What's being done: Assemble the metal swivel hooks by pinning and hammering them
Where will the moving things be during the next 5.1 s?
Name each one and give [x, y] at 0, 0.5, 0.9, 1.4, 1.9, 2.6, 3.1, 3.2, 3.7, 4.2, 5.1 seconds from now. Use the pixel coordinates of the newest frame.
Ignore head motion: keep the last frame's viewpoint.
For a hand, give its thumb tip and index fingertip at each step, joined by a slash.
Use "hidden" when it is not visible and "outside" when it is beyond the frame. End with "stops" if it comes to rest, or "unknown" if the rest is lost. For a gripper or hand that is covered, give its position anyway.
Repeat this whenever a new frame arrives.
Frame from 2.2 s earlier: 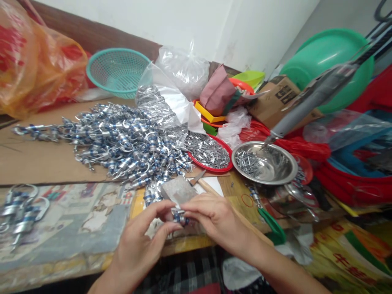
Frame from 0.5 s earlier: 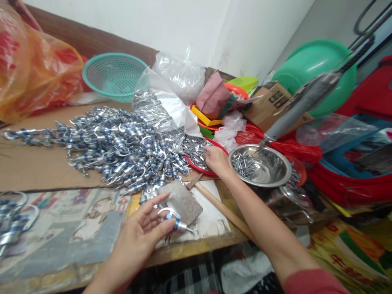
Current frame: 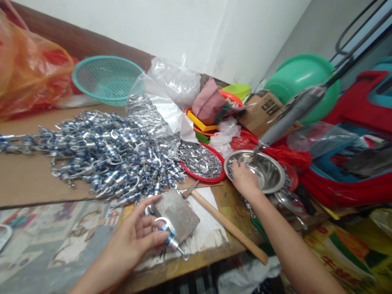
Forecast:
silver swivel hook with blue bands: [171, 239] [169, 237] [170, 237] [169, 236] [167, 240] [169, 240] [170, 239] [170, 239] [170, 242] [171, 237] [165, 251]
wooden-handled hammer: [223, 220] [223, 220] [223, 220] [223, 220] [223, 220] [223, 220] [220, 220] [217, 232] [213, 230] [214, 220] [214, 220]
left hand: [171, 228]/[159, 199] [170, 229]/[160, 199] [170, 229]/[161, 199] [170, 230]/[162, 200] [168, 235]/[162, 203] [170, 232]/[162, 202] [170, 233]/[161, 202] [170, 232]/[161, 200] [170, 233]/[165, 207] [165, 237]/[167, 240] [166, 245]/[173, 237]
right hand: [234, 170]/[229, 161] [205, 161]/[202, 160] [180, 218]/[175, 219] [178, 226]/[168, 233] [175, 238]/[163, 228] [177, 217]/[175, 225] [219, 229]/[212, 210] [223, 243]/[213, 219] [210, 234]/[201, 211] [202, 170]/[201, 169] [178, 244]/[172, 248]

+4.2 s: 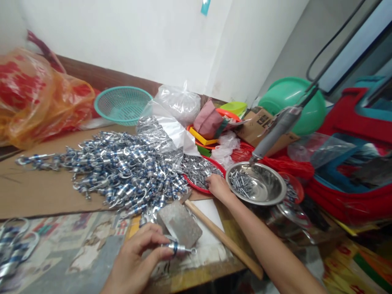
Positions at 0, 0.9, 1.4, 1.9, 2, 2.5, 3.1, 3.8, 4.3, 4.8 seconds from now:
silver swivel hook with blue bands: [176, 247] [170, 257] [174, 254] [173, 265] [173, 264] [171, 243] stops
small silver gate lever: hidden [173, 252] [181, 253] [182, 256] [183, 254] hidden hidden hidden hidden hidden
left hand: [170, 246]/[172, 249] [171, 252]/[177, 245] [169, 249]/[175, 256] [171, 254]/[175, 260] [174, 260]/[175, 254] [177, 236]/[166, 214] [174, 237]/[163, 209] [174, 233]/[163, 210] [174, 233]/[164, 212] [174, 238]/[166, 212]
right hand: [205, 182]/[205, 182] [182, 251]/[176, 253] [191, 265]/[174, 266] [190, 265]/[174, 267] [186, 269]/[172, 266] [220, 181]/[215, 178] [217, 182]/[213, 181] [221, 173]/[219, 167] [201, 165]/[201, 165] [189, 201]/[186, 201]

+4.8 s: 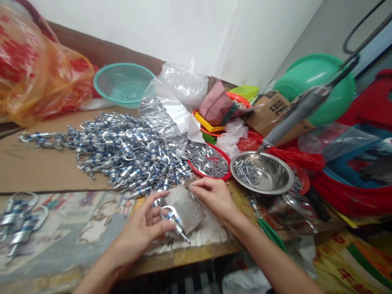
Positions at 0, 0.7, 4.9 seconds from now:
right hand: [192, 185]/[189, 185] [175, 215]/[166, 214] [213, 180]/[213, 169]

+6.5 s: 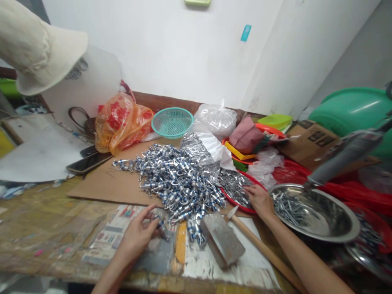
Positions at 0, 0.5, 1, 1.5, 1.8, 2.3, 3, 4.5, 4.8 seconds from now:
silver swivel hook with blue bands: [160, 226] [167, 254] [180, 265] [193, 264] [194, 261] [201, 256] [213, 248] [217, 246] [218, 247]
small silver gate lever: hidden [221, 226] [201, 238] [196, 257] [195, 256] [208, 254] hidden hidden hidden
left hand: [159, 217]/[160, 207] [159, 244]/[159, 228] [173, 264]/[173, 269] [190, 267]/[191, 249] [190, 259]/[194, 258] [196, 252]/[199, 257] [215, 238]/[203, 221] stops
right hand: [244, 189]/[242, 190] [224, 224]/[220, 226] [207, 242]/[202, 243] [202, 256]/[202, 254] [201, 261]/[201, 249] [213, 266]/[201, 261] [216, 198]/[212, 178] [249, 194]/[246, 194] [231, 224]/[227, 225]

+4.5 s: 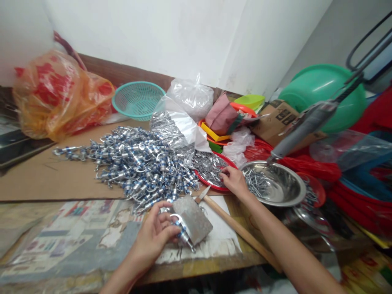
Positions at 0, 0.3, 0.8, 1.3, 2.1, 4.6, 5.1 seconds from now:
left hand: [180, 224]/[170, 207] [181, 225]/[173, 207] [182, 226]/[186, 211] [182, 226]/[181, 207] [181, 226]/[176, 203] unknown
right hand: [220, 175]/[218, 175] [200, 206]/[196, 208] [190, 217]/[189, 221] [187, 213]/[184, 218] [189, 229]/[184, 224] outside outside

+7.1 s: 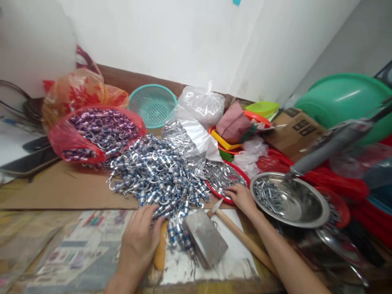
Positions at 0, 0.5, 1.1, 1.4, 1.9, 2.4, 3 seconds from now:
small silver gate lever: hidden hidden hidden [223, 206] [231, 212] [222, 216] [210, 221]
left hand: [161, 216]/[159, 208] [182, 175]/[178, 165] [185, 173]/[184, 167] [185, 175]/[183, 172] [174, 185]/[169, 183] [175, 178]/[173, 179] [202, 244]/[202, 224]
right hand: [227, 191]/[225, 190] [229, 182]/[225, 181] [227, 185]/[225, 185] [226, 202]/[223, 200] [232, 217]/[231, 213] [209, 229]/[199, 226] [216, 227]/[212, 226]

